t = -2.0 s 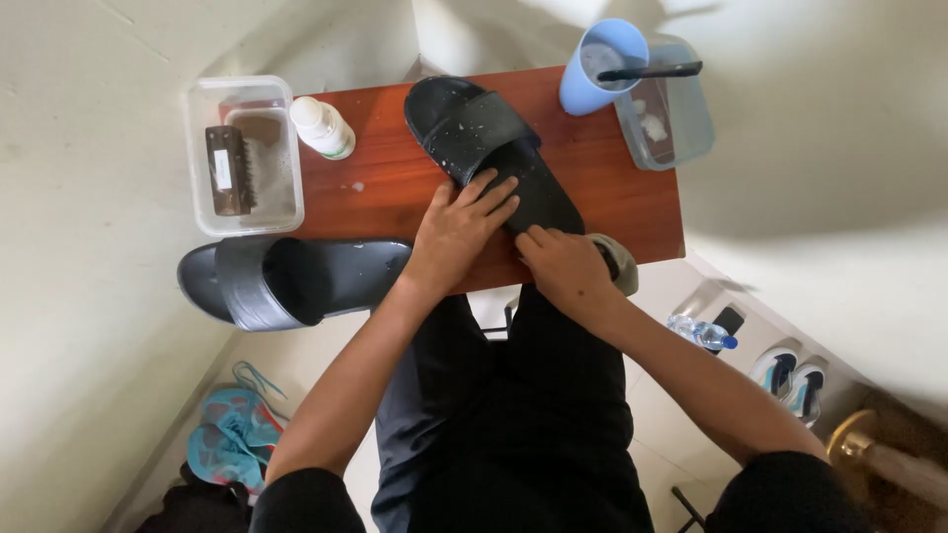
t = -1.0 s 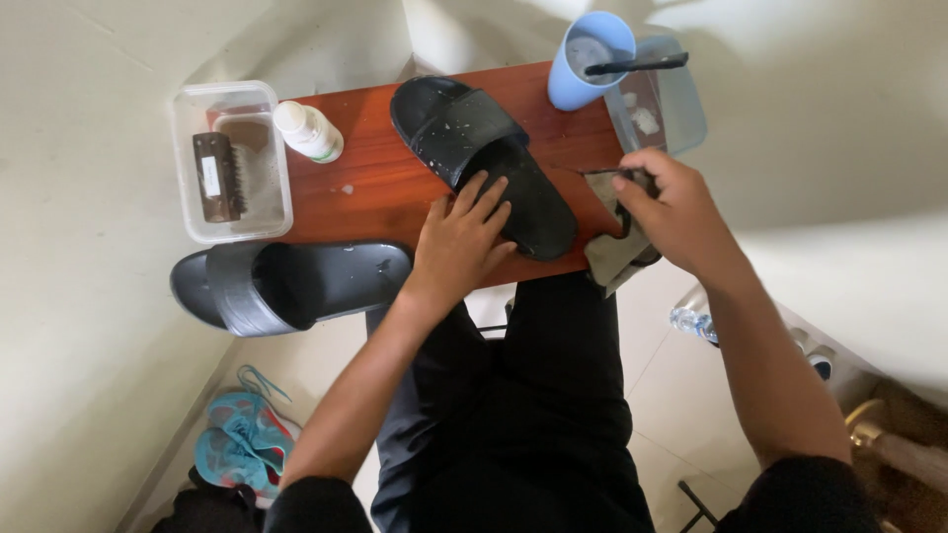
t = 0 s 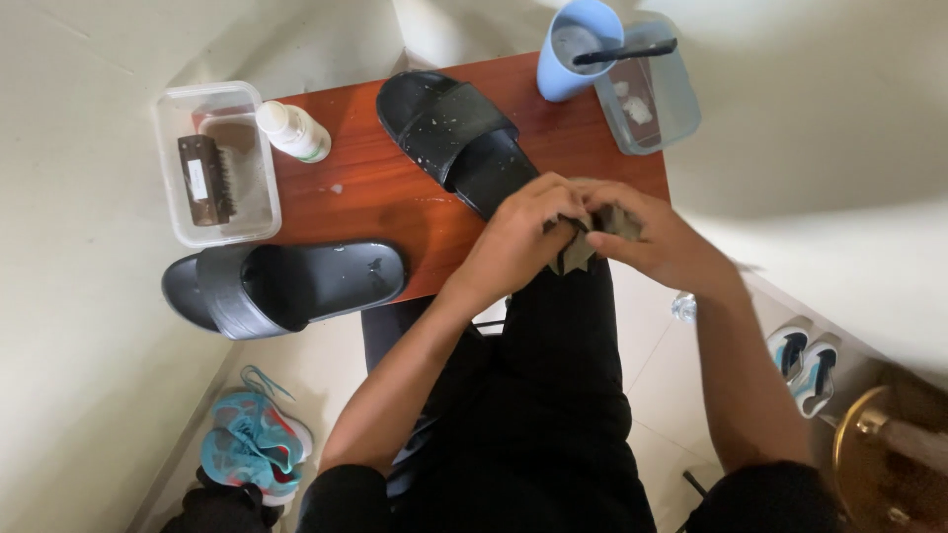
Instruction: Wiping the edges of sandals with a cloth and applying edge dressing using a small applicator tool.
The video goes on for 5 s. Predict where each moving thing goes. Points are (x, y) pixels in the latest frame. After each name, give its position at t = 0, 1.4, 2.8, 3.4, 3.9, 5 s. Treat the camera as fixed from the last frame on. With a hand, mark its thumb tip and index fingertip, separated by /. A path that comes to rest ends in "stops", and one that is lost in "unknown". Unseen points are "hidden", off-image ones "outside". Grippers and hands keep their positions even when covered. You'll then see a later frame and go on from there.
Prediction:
olive cloth with black trim: (591, 234) (600, 203) (596, 214) (603, 210) (622, 216) (622, 216)
black toothbrush: (624, 53) (624, 53) (624, 53) (624, 53) (612, 51) (495, 251)
left hand: (578, 221)/(582, 217) (486, 204)/(489, 213) (545, 238)/(540, 208) (529, 279)/(510, 265) (432, 161)/(443, 132) (452, 131)/(447, 111)
right hand: (578, 238)/(580, 215) (573, 253)/(577, 252) (616, 244)/(610, 206) (599, 228)/(604, 189) (636, 65)/(613, 43) (513, 277)/(497, 272)

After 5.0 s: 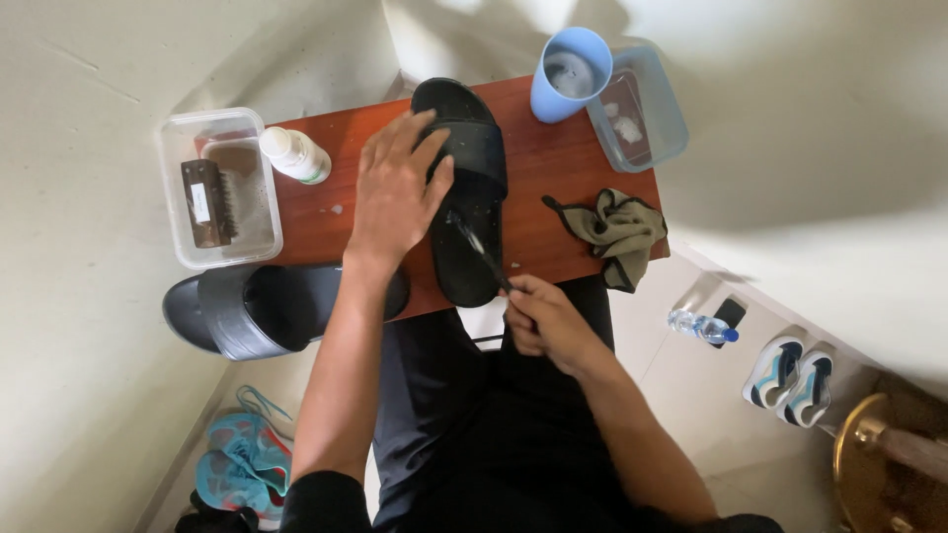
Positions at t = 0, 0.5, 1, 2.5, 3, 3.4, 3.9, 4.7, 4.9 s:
black slide sandal: (464, 191) (468, 180) (470, 176) (464, 169) stops
black toothbrush: (495, 268) (476, 206) (492, 225) (597, 172) (594, 93) (672, 113) (652, 157) (666, 156) (670, 166)
left hand: (452, 155)/(447, 135) (463, 154)/(469, 141) (461, 153)/(465, 133) (561, 229)/(548, 182) (568, 144)/(568, 93) (619, 163)/(623, 138) (607, 176)/(627, 155) (604, 201)/(605, 175) (570, 253)/(561, 197)
right hand: (513, 294)/(497, 289) (468, 217)/(459, 199) (497, 238)/(484, 218) (606, 198)/(608, 187) (600, 92)/(614, 126) (690, 137)/(686, 123) (660, 161)/(660, 159) (694, 170)/(674, 184) (694, 192)/(672, 198)

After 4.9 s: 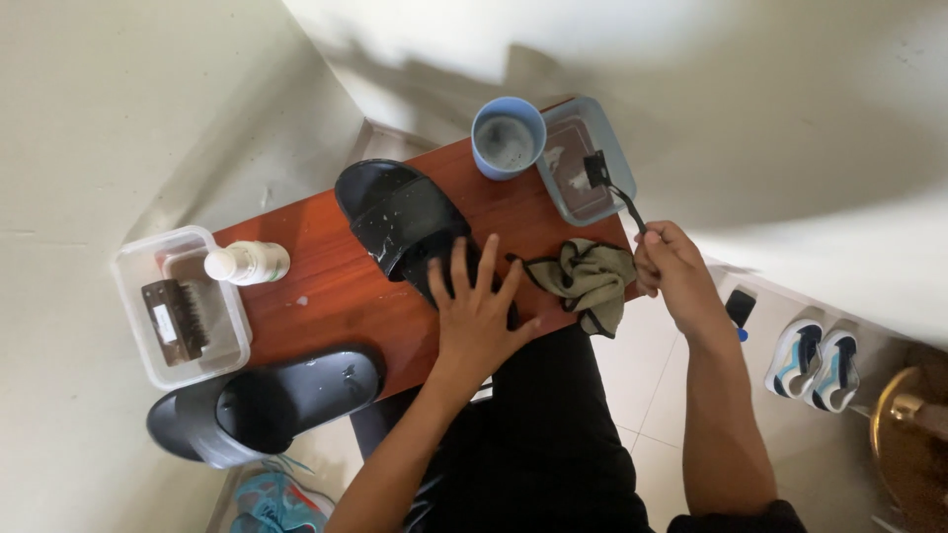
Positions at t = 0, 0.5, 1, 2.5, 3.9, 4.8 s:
black slide sandal: (419, 243) (400, 270) (431, 230) (403, 279) (408, 280) (396, 276)
black toothbrush: (628, 206) (569, 312) (565, 311) (558, 251) (513, 252) (515, 240)
left hand: (535, 314)/(515, 264) (491, 354)/(480, 326) (465, 345)/(434, 323) (405, 283)/(413, 278) (447, 290)/(439, 272) (426, 282)/(422, 269)
right hand: (653, 235)/(632, 241) (588, 330)/(570, 340) (568, 307)/(549, 315) (581, 251)/(566, 265) (494, 234)/(511, 268) (483, 226)/(504, 256)

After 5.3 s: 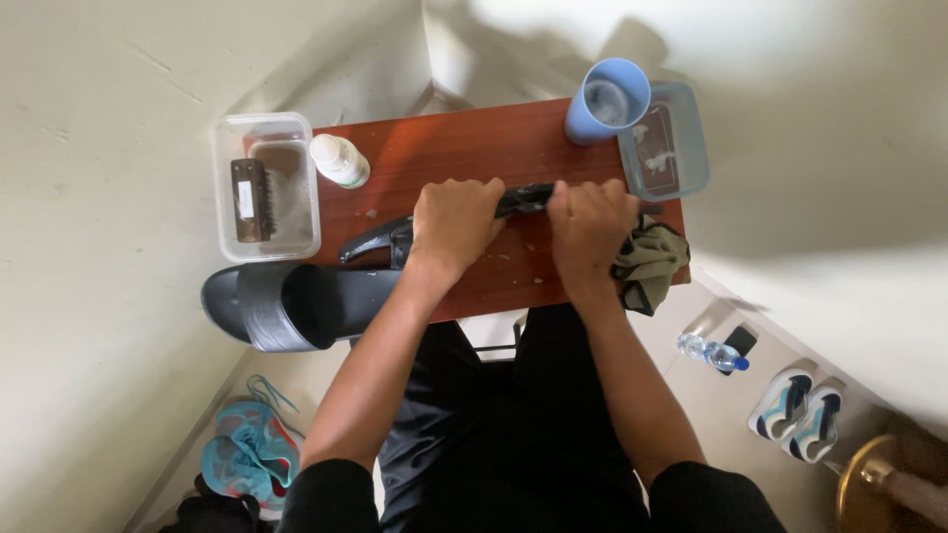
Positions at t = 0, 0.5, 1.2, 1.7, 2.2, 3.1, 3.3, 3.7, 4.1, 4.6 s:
black toothbrush: (587, 203) (607, 207) (579, 202) (583, 202) (599, 197) (613, 191) (613, 189) (622, 197) (624, 202) (611, 207)
right hand: (557, 183)/(566, 214) (587, 180)/(591, 211) (570, 181)/(572, 218) (566, 180)/(567, 216) (575, 172)/(578, 205) (580, 164)/(585, 198) (575, 161)/(582, 196) (598, 169)/(603, 202) (609, 174)/(611, 209) (600, 178)/(597, 212)

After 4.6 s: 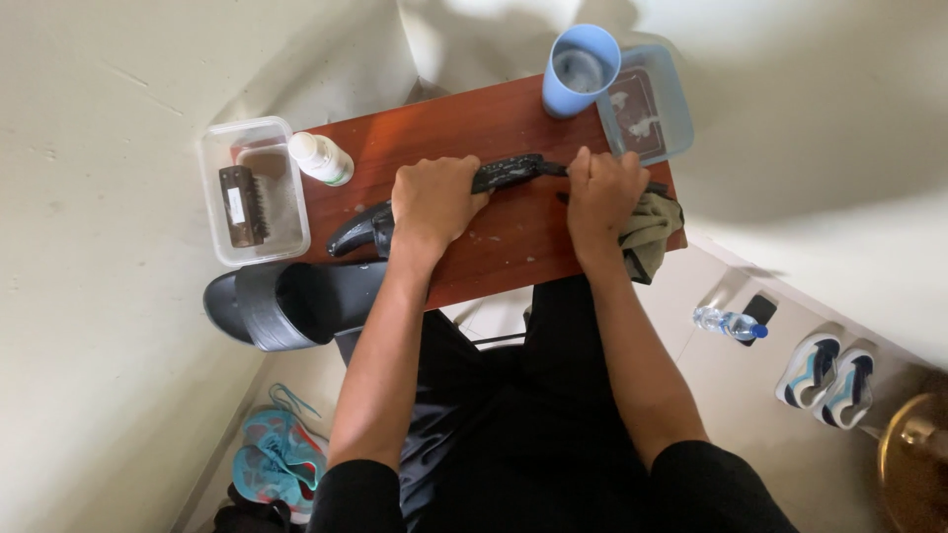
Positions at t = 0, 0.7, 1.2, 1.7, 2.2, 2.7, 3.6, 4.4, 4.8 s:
black toothbrush: (597, 176) (564, 172) (594, 170) (596, 172) (571, 173) (562, 170) (551, 168) (597, 168) (595, 171)
right hand: (583, 148)/(584, 183) (536, 152)/(546, 181) (562, 143)/(569, 173) (571, 145)/(580, 177) (546, 150)/(553, 183) (532, 147)/(540, 182) (518, 149)/(530, 177) (578, 140)/(581, 176) (575, 146)/(582, 177)

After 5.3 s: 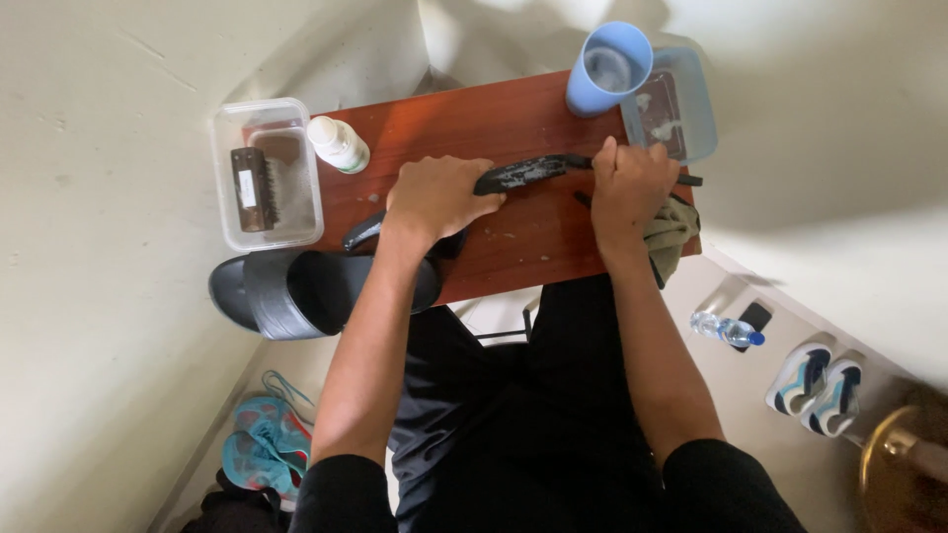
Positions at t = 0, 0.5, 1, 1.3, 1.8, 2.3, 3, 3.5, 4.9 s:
black toothbrush: (630, 170) (622, 165) (625, 174) (600, 170) (607, 170) (619, 170) (575, 178) (592, 176) (598, 156)
right hand: (615, 140)/(613, 179) (599, 136)/(601, 175) (610, 144)/(611, 182) (567, 154)/(576, 185) (577, 150)/(586, 182) (594, 146)/(599, 180) (543, 160)/(552, 191) (558, 158)/(567, 187) (545, 138)/(558, 169)

